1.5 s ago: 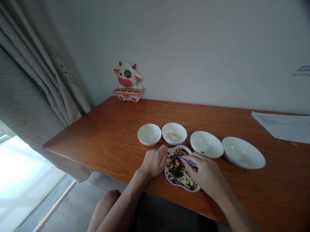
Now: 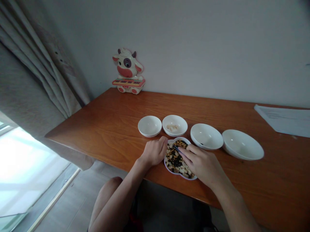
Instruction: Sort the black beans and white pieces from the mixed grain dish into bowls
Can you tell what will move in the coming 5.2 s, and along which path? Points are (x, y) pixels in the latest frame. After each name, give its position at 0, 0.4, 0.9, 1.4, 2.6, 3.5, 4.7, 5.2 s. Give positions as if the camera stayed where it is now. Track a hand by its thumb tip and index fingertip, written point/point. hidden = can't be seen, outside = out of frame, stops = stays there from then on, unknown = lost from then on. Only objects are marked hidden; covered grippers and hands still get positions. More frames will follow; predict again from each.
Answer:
blue-purple tweezers: (179, 150) (179, 151) (191, 145) (197, 143) (202, 157) (212, 150) (192, 154) (198, 151)
right hand: (184, 153)/(178, 148) (183, 154)/(178, 149) (189, 145)/(186, 141) (193, 142)/(190, 138) (197, 155)/(194, 152) (207, 148)/(203, 145) (188, 152)/(185, 151) (194, 149)/(191, 148)

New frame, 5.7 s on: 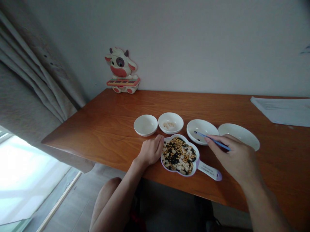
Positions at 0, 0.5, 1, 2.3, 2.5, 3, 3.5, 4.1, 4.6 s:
blue-purple tweezers: (215, 141) (197, 149) (190, 152) (189, 151) (190, 151) (189, 151) (190, 148) (213, 140) (194, 153)
black bean: hidden hidden hidden hidden hidden hidden hidden (196, 136) (202, 133)
right hand: (208, 139)/(206, 137) (191, 147)/(188, 145) (185, 152)/(182, 150) (186, 150)/(183, 150) (186, 151)/(183, 150) (185, 150)/(181, 149) (187, 147)/(184, 146) (207, 139)/(205, 135) (189, 153)/(185, 151)

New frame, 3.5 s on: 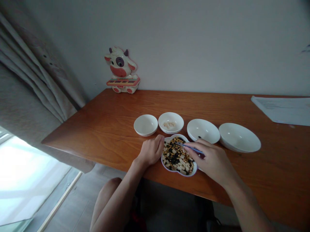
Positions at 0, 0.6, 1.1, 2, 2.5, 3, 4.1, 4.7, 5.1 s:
blue-purple tweezers: (191, 148) (213, 139) (194, 153) (192, 153) (193, 137) (191, 137) (190, 152) (190, 138) (190, 136)
black bean: hidden (196, 135) (202, 132) stops
right hand: (188, 147)/(185, 146) (207, 138)/(206, 135) (190, 153)/(185, 151) (187, 152)/(183, 151) (189, 136)/(188, 134) (186, 136)/(185, 134) (186, 153)/(182, 152) (186, 138)/(185, 136) (184, 135)/(184, 134)

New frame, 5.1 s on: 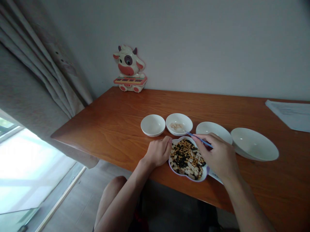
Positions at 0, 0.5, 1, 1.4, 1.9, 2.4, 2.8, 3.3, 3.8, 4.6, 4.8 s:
blue-purple tweezers: (200, 139) (200, 140) (190, 151) (187, 152) (186, 151) (202, 141) (200, 140) (192, 150) (190, 149) stops
left hand: (172, 141)/(170, 146) (172, 142)/(170, 146) (172, 142)/(170, 146) (171, 142)/(170, 146) (170, 140)/(169, 145) (170, 141)/(169, 145) (169, 140)/(170, 144) (170, 145)/(175, 140) (168, 140)/(173, 135) (172, 187)/(177, 138) (177, 181)/(180, 140)
right hand: (194, 138)/(193, 136) (194, 138)/(193, 136) (187, 152)/(184, 150) (184, 152)/(181, 150) (184, 150)/(182, 149) (196, 140)/(194, 138) (195, 138)/(193, 136) (189, 149)/(187, 148) (187, 149)/(185, 147) stops

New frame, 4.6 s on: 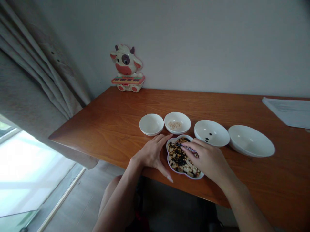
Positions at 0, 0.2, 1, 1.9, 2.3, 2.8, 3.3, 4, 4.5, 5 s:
blue-purple tweezers: (187, 148) (186, 148) (183, 148) (190, 145) (196, 140) (200, 141) (205, 147) (211, 146) (209, 153) (217, 153)
left hand: (171, 185)/(175, 136) (176, 179)/(178, 139) (176, 177)/(177, 140) (176, 177)/(177, 140) (176, 178)/(177, 139) (175, 177)/(177, 140) (177, 174)/(178, 139) (181, 174)/(177, 138) (181, 174)/(177, 139) (183, 177)/(179, 139)
right hand: (185, 148)/(183, 146) (184, 147)/(182, 145) (185, 148)/(183, 147) (188, 145)/(186, 144) (191, 138)/(189, 135) (195, 140)/(193, 136) (198, 145)/(196, 143) (203, 143)/(201, 140) (202, 151)/(200, 147) (206, 150)/(205, 146)

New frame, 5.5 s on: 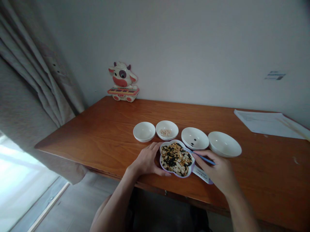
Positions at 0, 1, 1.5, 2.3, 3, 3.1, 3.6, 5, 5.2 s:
blue-purple tweezers: (201, 157) (205, 158) (205, 153) (201, 153) (202, 152) (202, 152) (217, 148) (200, 153) (200, 153)
right hand: (194, 156)/(193, 154) (196, 157)/(194, 155) (201, 155)/(197, 153) (197, 155)/(194, 152) (197, 153)/(194, 152) (198, 152)/(195, 152) (211, 148)/(210, 146) (197, 155)/(194, 153) (196, 154)/(194, 152)

